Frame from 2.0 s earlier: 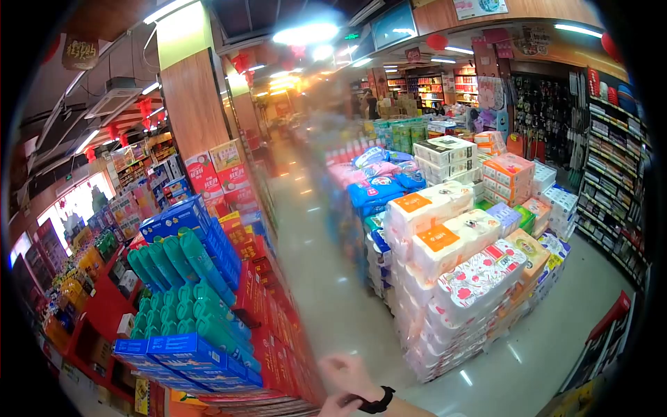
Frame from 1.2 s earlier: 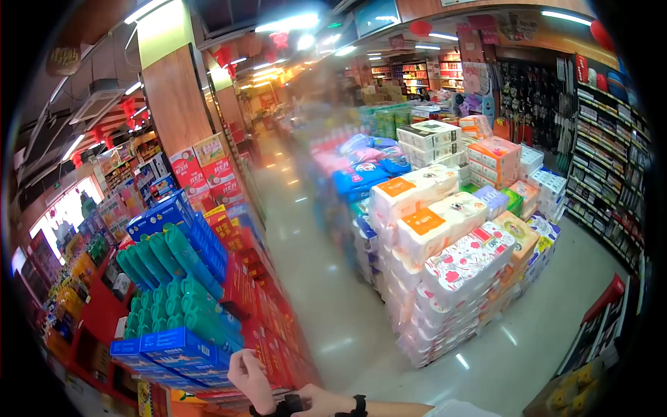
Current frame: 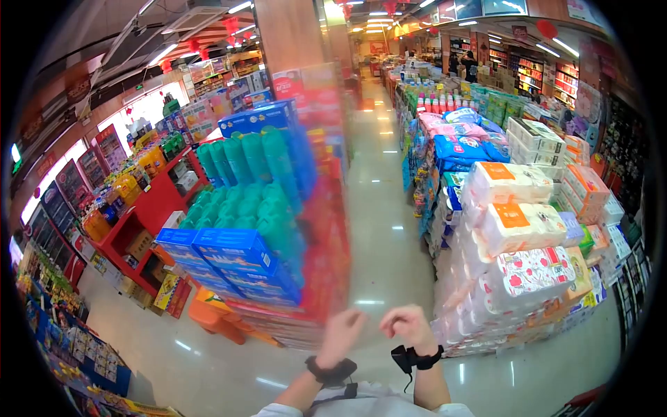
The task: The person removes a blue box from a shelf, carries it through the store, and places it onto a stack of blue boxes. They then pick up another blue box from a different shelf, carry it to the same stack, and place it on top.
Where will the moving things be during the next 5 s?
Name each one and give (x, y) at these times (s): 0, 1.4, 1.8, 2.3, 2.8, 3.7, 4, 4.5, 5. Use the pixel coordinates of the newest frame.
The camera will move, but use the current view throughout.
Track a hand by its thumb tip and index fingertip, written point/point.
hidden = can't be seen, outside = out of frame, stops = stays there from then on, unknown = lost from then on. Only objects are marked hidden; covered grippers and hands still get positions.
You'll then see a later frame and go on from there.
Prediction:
left hand: (367, 318)/(367, 317) (395, 346)/(395, 347) (401, 348)/(400, 348) (400, 352)/(403, 346) (395, 354)/(399, 343) (391, 353)/(397, 347) (389, 353)/(395, 345) (367, 355)/(372, 340) (303, 340)/(314, 334)
right hand: (389, 326)/(381, 326) (377, 290)/(378, 300) (385, 292)/(385, 299) (376, 298)/(378, 299) (366, 301)/(369, 301) (362, 299)/(362, 304) (363, 299)/(364, 304) (339, 298)/(342, 299) (280, 292)/(286, 293)

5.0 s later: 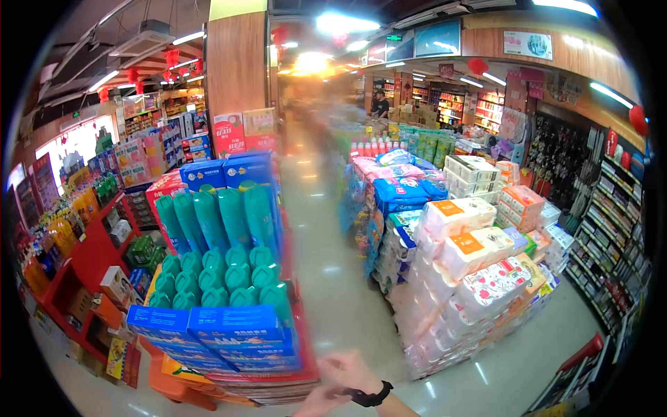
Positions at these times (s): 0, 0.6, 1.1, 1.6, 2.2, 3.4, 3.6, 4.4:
left hand: (348, 397)/(351, 389) (252, 387)/(263, 390) (213, 388)/(222, 391) (188, 371)/(193, 367) (209, 385)/(216, 387) outside/(287, 414) outside outside
right hand: (322, 362)/(324, 361) (312, 382)/(313, 388) (291, 371)/(293, 380) (283, 371)/(286, 379) (322, 377)/(323, 384) (454, 362)/(451, 370) (420, 385)/(418, 390) (439, 388)/(438, 393)

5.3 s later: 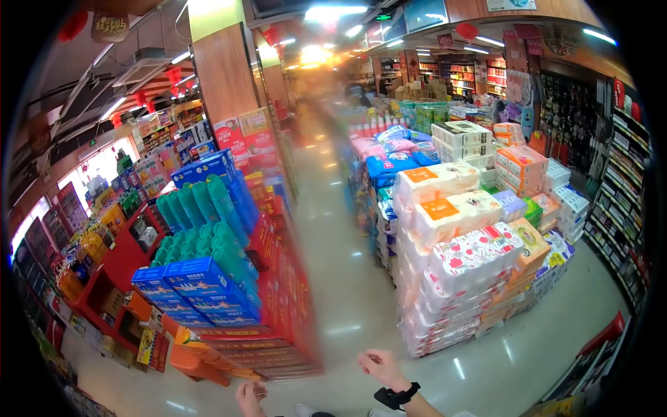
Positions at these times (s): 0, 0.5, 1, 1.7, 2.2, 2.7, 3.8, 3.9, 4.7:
left hand: (252, 381)/(260, 381) (224, 367)/(231, 367) (195, 344)/(201, 343) (180, 337)/(186, 337) (189, 342)/(194, 343) (192, 340)/(197, 341) (188, 333)/(193, 334) stops
right hand: (361, 357)/(360, 364) (325, 341)/(325, 348) (260, 324)/(261, 331) (249, 322)/(250, 330) (254, 325)/(254, 333) (261, 327)/(261, 335) (252, 316)/(252, 324) (251, 316)/(251, 324) (243, 313)/(244, 321)

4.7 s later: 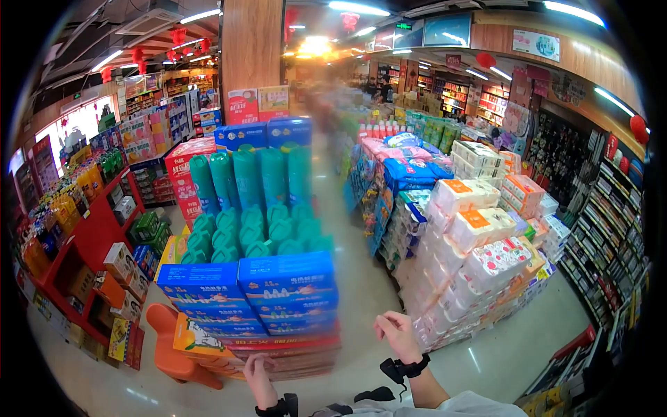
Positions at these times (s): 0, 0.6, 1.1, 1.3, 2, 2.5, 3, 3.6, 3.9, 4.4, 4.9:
left hand: (259, 357)/(266, 357) (260, 358)/(267, 358) (260, 358)/(267, 357) (261, 357)/(268, 357) (266, 351)/(272, 352) (269, 360)/(274, 359) (296, 370)/(303, 373) (407, 371)/(406, 366) (434, 369)/(433, 361) (379, 371)/(376, 357) (357, 366)/(358, 357)
right hand: (378, 319)/(377, 328) (379, 321)/(378, 330) (378, 321)/(377, 330) (377, 321)/(376, 330) (380, 315)/(379, 325) (388, 345)/(385, 353) (392, 342)/(389, 351) (434, 325)/(432, 336) (428, 312)/(424, 323) (372, 320)/(368, 326) (338, 313)/(337, 324)

